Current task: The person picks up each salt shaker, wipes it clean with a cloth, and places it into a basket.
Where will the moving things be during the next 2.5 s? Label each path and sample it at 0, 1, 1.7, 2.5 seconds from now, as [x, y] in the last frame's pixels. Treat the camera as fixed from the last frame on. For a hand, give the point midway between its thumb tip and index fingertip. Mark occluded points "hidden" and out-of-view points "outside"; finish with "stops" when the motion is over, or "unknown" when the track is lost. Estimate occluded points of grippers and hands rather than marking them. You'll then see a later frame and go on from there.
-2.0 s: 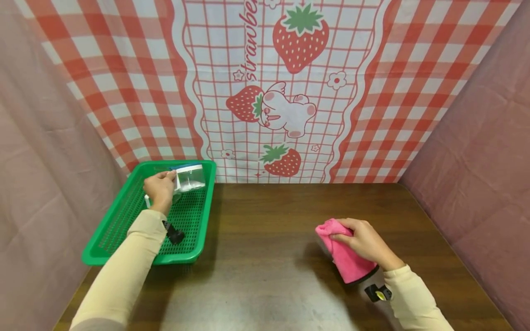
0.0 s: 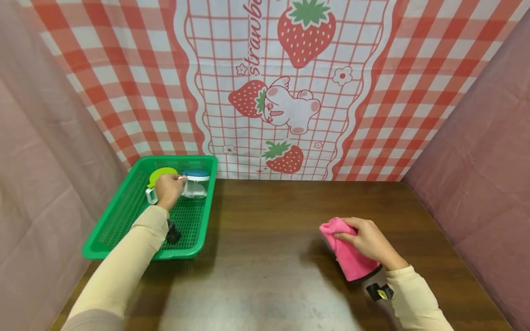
left hand: [190, 179] [190, 192] [188, 194] unknown

